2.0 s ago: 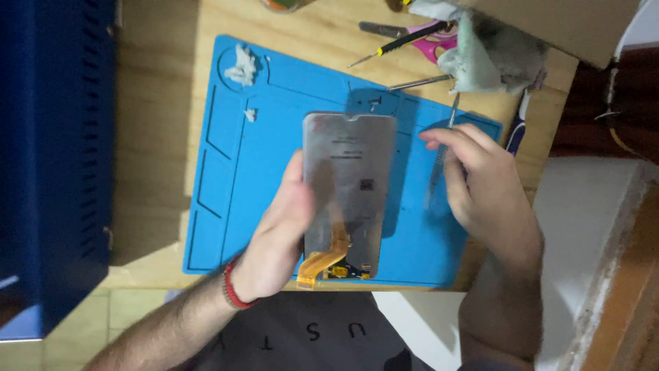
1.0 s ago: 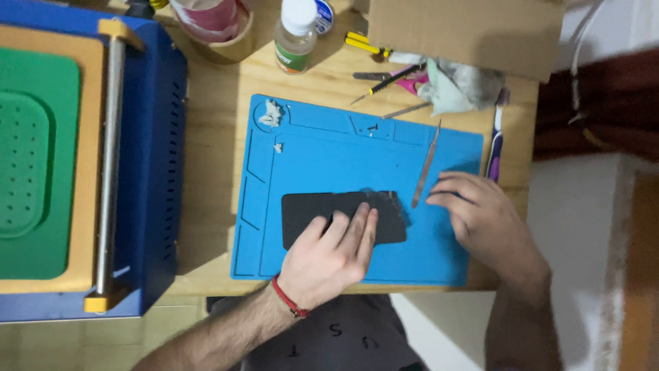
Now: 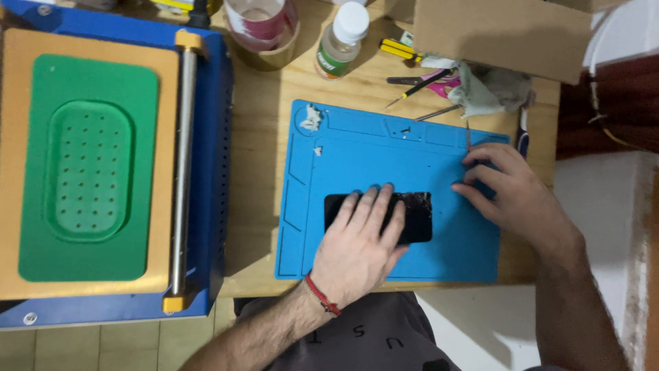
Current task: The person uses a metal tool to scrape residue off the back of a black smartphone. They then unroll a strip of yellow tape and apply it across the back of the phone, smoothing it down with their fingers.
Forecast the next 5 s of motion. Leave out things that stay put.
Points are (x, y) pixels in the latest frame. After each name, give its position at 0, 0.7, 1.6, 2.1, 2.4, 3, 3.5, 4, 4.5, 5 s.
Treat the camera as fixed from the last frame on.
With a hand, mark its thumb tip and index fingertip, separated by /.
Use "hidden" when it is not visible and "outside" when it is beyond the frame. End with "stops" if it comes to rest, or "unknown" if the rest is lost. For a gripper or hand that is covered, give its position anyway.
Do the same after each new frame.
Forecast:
roll of yellow tape: (264, 43) (264, 43) (245, 0) (340, 138) (385, 203) (456, 306) (422, 256) (428, 277) (415, 289) (417, 274)
metal scalpel: (468, 149) hidden (469, 172) stops
left hand: (407, 248)/(401, 203) (378, 252)/(392, 248) (393, 270)/(386, 262) (395, 268)/(385, 260) (395, 278)/(378, 264) (420, 356)/(408, 281) (405, 292)/(376, 226) (408, 317)/(403, 256) (380, 284)/(383, 282) (408, 324)/(389, 248)
right hand: (455, 187)/(468, 183) (369, 141)/(357, 112) outside unknown

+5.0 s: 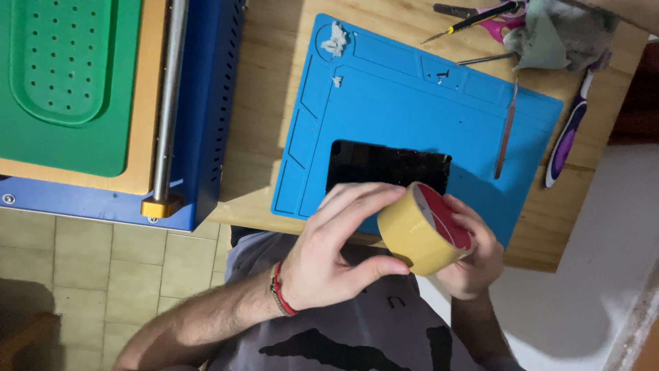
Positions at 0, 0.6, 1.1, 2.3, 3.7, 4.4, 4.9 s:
cracked black smartphone screen: (388, 173) (388, 173) (388, 173) (395, 172) (416, 202) (412, 205) (403, 213)
roll of yellow tape: (424, 229) (412, 238) (406, 266) (508, 213) (501, 215) stops
left hand: (405, 273)/(401, 193) (381, 241)/(395, 230) (377, 260)/(381, 252) (422, 204)/(409, 143) (430, 199)/(443, 173) (423, 203)/(435, 178) (410, 194)/(420, 176)
right hand: (424, 251)/(455, 216) (417, 256)/(447, 233) (404, 286)/(427, 271) (502, 238)/(517, 242) (457, 170)/(467, 173) (463, 169)/(454, 180) (550, 137)/(522, 128)

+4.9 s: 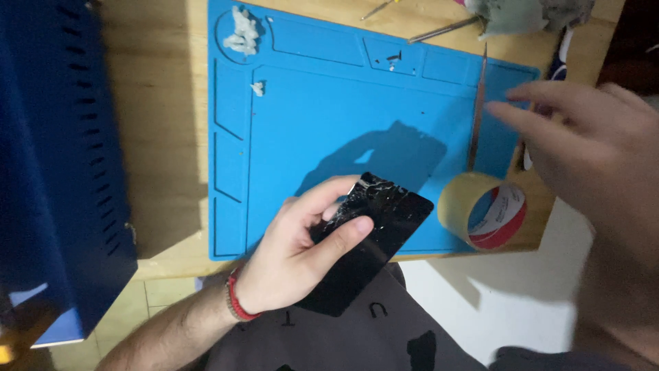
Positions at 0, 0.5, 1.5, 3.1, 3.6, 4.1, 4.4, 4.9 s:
cracked black smartphone screen: (362, 244) (377, 260) (355, 218) (350, 217) (352, 216) (349, 220) stops
metal scalpel: (479, 108) (474, 117) (469, 76) (457, 92) (469, 103) (455, 109) (446, 107) (428, 107)
left hand: (368, 222)/(379, 194) (384, 247)/(400, 210) (377, 198)/(380, 192) (376, 190)/(385, 193) (378, 193)/(387, 199) (377, 197)/(377, 205) (377, 200)/(363, 212) (376, 207)/(363, 217)
right hand: (529, 119)/(497, 109) (485, 133)/(470, 118) (403, 142)/(423, 122) (408, 152)/(426, 129) (429, 147)/(431, 142) (401, 143)/(417, 155) (401, 151)/(425, 134) (392, 169)/(405, 151)

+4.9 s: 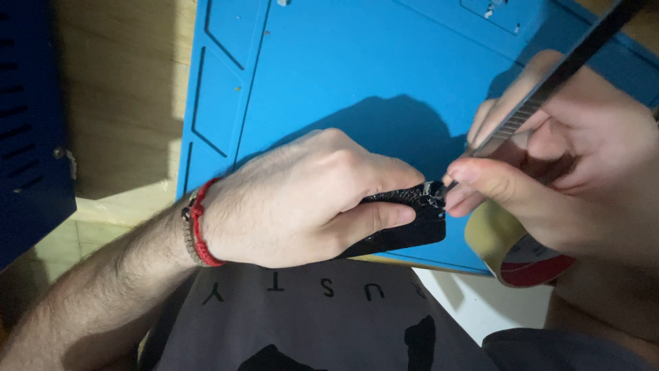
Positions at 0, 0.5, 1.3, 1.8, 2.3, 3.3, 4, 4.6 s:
cracked black smartphone screen: (376, 229) (377, 231) (373, 230) (366, 229) (363, 230) (382, 219) (377, 216) (372, 217)
metal scalpel: (546, 91) (517, 90) (655, 39) (530, 112) (643, 173) outside (618, 77) (601, 75)
left hand: (415, 213)/(392, 221) (411, 219)/(381, 225) (417, 212)/(422, 209) (416, 206)/(395, 213) (420, 208)/(411, 206) (429, 189)/(372, 198) (423, 194)/(378, 204) (423, 193)/(375, 203)
right hand: (448, 166)/(477, 146) (441, 181)/(464, 164) (555, 21)/(523, 19) (496, 53)/(486, 30) (570, 181)/(574, 153) (483, 125)/(507, 114) (472, 139)/(508, 127) (462, 135)/(499, 124)

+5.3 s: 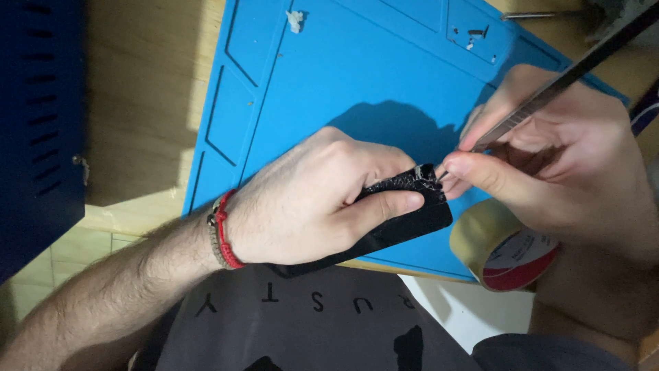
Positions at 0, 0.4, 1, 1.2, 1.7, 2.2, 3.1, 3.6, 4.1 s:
cracked black smartphone screen: (371, 223) (369, 230) (372, 230) (372, 231) (379, 235) (386, 228) (394, 201) stops
metal scalpel: (548, 93) (536, 94) (518, 99) (516, 101) (485, 105) (476, 97) (410, 100) stops
left hand: (421, 197)/(378, 211) (419, 209)/(380, 218) (417, 211)/(376, 220) (417, 213)/(377, 223) (412, 224)/(375, 228) (425, 204)/(387, 212) (430, 187)/(418, 191) (426, 183)/(417, 189) (427, 182)/(418, 187)
right hand: (439, 166)/(464, 153) (436, 178)/(454, 176) (436, 187)/(452, 182) (435, 189)/(447, 191) (428, 198)/(444, 201) (467, 167)/(490, 168) (454, 156)/(456, 162) (463, 144)/(458, 160) (466, 141)/(460, 158)

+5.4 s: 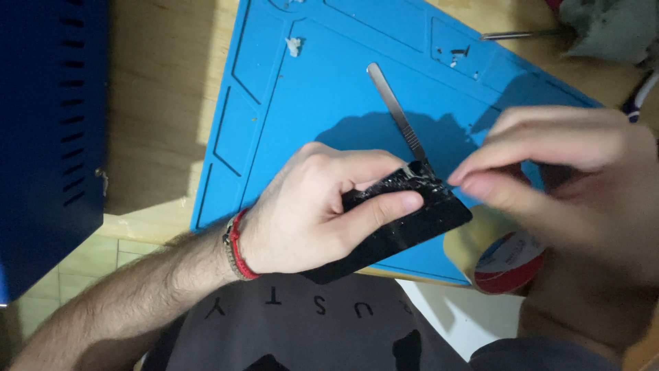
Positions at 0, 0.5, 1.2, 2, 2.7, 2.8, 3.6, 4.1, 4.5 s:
cracked black smartphone screen: (386, 226) (383, 220) (421, 210) (415, 215) (409, 216) (409, 215) (407, 215) (403, 212) (401, 213)
left hand: (417, 195)/(382, 211) (416, 191)/(382, 205) (417, 213)/(416, 211) (411, 204)/(407, 213) (410, 204)/(381, 221) (411, 204)/(379, 221) (410, 204)/(377, 220) (409, 199)/(378, 215) (410, 199)/(357, 210)
right hand: (458, 171)/(452, 175) (441, 179)/(446, 170) (485, 158)/(480, 152) (448, 174)/(437, 171) (453, 173)/(437, 174) (454, 171)/(437, 173) (461, 170)/(446, 171) (456, 163)/(436, 165) (453, 164)/(437, 176)

